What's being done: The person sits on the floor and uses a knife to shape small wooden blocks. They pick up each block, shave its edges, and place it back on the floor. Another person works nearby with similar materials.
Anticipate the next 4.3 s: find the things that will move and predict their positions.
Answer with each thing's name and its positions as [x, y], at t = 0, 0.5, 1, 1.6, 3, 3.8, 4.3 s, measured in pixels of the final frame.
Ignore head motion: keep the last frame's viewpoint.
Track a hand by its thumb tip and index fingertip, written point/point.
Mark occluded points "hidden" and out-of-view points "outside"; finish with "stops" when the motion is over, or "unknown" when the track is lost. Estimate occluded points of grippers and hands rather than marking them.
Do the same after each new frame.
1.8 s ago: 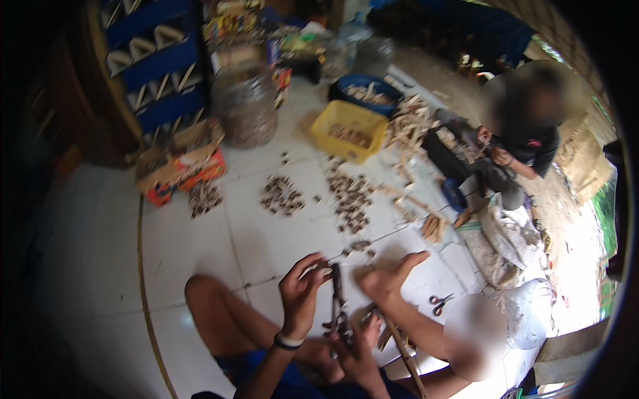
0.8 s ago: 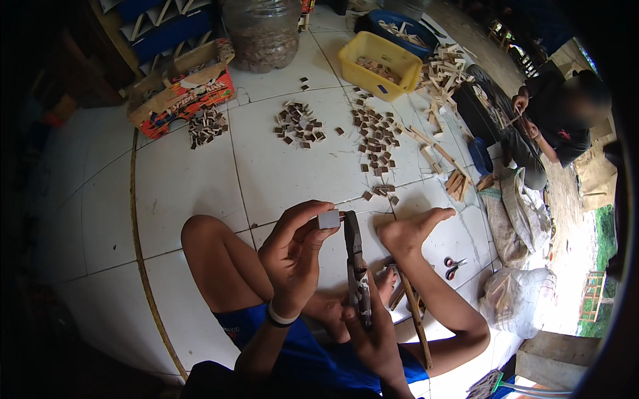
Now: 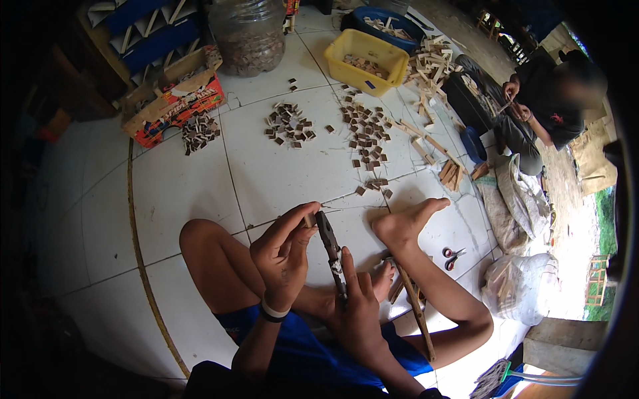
pliers with worn white handles: [332, 255] [361, 267] [359, 282] [353, 288] [335, 294] [343, 294] [359, 282]
small square wooden block: [310, 220] [300, 218] [310, 241] [302, 247] [291, 245] [304, 236] [309, 237]
left hand: [313, 224]/[310, 203] [299, 218]/[305, 206] [311, 242]/[314, 225] [305, 250]/[305, 229] [310, 261]/[326, 239] [307, 249]/[317, 228] [320, 252]/[319, 225]
right hand: [342, 299]/[347, 251] [356, 303]/[367, 265] [360, 315]/[364, 276] [360, 322]/[361, 281] [341, 336]/[342, 292] [342, 341]/[333, 302] [354, 320]/[356, 289]

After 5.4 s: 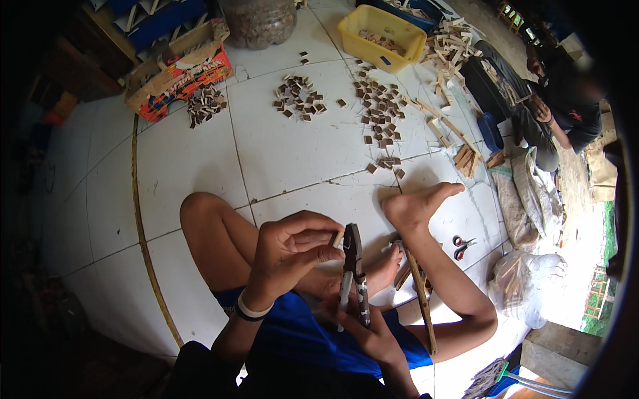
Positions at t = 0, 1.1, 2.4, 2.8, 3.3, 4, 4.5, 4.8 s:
pliers with worn white handles: [353, 272] [375, 266] [378, 253] [370, 241] stops
small square wooden block: [337, 238] [310, 167] [330, 86] stops
small square wooden block: [370, 168] [370, 168] [361, 185] [355, 195] [350, 206] stops
left hand: [338, 255]/[339, 230] [298, 190]/[302, 186] [366, 196]/[364, 180] [355, 189]/[359, 191] [349, 200]/[350, 202] [346, 194]/[351, 199] [351, 199]/[352, 200] [350, 200]/[351, 202]
right hand: [339, 314]/[333, 302] [367, 292]/[371, 289] [366, 276]/[365, 274] [358, 268]/[356, 263] [356, 269]/[366, 250] [359, 277]/[374, 240] stops

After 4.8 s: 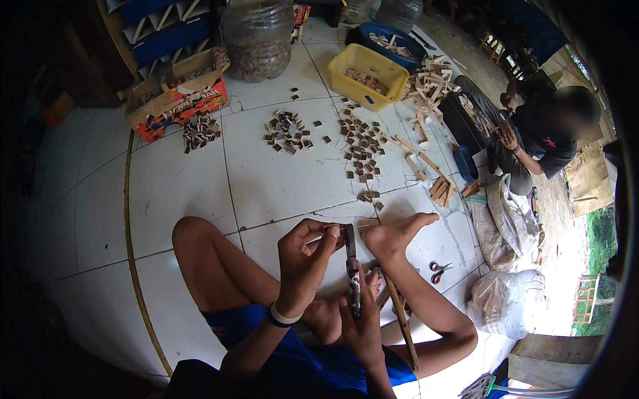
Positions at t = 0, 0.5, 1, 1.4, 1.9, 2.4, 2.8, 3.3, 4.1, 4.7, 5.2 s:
pliers with worn white handles: [352, 267] [350, 268] [347, 267] [344, 273] [328, 278] [324, 279] [321, 279] [302, 276] [339, 254] [375, 258] [373, 250]
small square wooden block: [337, 231] [334, 232] [330, 232] [325, 233] [315, 236] [309, 235] [303, 235] [285, 232] [327, 206] [352, 186] [349, 188]
left hand: [335, 229]/[336, 231] [333, 229]/[334, 231] [329, 229]/[330, 230] [326, 238]/[325, 214] [319, 242]/[318, 220] [313, 241]/[312, 220] [304, 243]/[302, 220] [283, 232]/[285, 215] [325, 212]/[325, 198] [356, 190]/[355, 182] [349, 193]/[350, 183]
right hand: [342, 300]/[360, 264] [341, 301]/[356, 265] [337, 302]/[353, 263] [333, 308]/[344, 273] [319, 312]/[315, 300] [316, 315]/[311, 297] [315, 318]/[313, 290] [294, 306]/[295, 277] [325, 292]/[351, 254] [359, 291]/[385, 252] [359, 286]/[387, 242]

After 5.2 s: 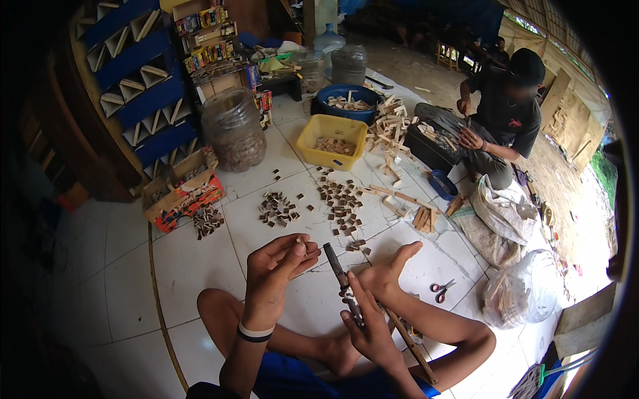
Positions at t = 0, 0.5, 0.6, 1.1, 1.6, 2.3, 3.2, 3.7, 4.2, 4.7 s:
pliers with worn white handles: [343, 283] [338, 286] [339, 287] [340, 293] [338, 294] [331, 296] [334, 299] [332, 315] [337, 306] [336, 299]
small square wooden block: [301, 241] [298, 242] [300, 244] [302, 252] [297, 259] [285, 260] [287, 263] [293, 270] [293, 256] [312, 268]
left hand: [300, 245]/[306, 238] [296, 242]/[303, 236] [298, 243]/[304, 237] [314, 260]/[302, 238] [310, 264]/[298, 247] [298, 264]/[276, 235] [301, 265]/[285, 240] [304, 279]/[319, 254] [289, 264]/[298, 252] [310, 276]/[312, 259]
right hand: [342, 315]/[351, 274] [337, 316]/[348, 277] [339, 318]/[348, 279] [337, 322]/[347, 284] [335, 325]/[344, 287] [333, 325]/[339, 287] [334, 327]/[340, 289] [336, 353]/[323, 339] [336, 340]/[331, 319] [336, 338]/[328, 319]

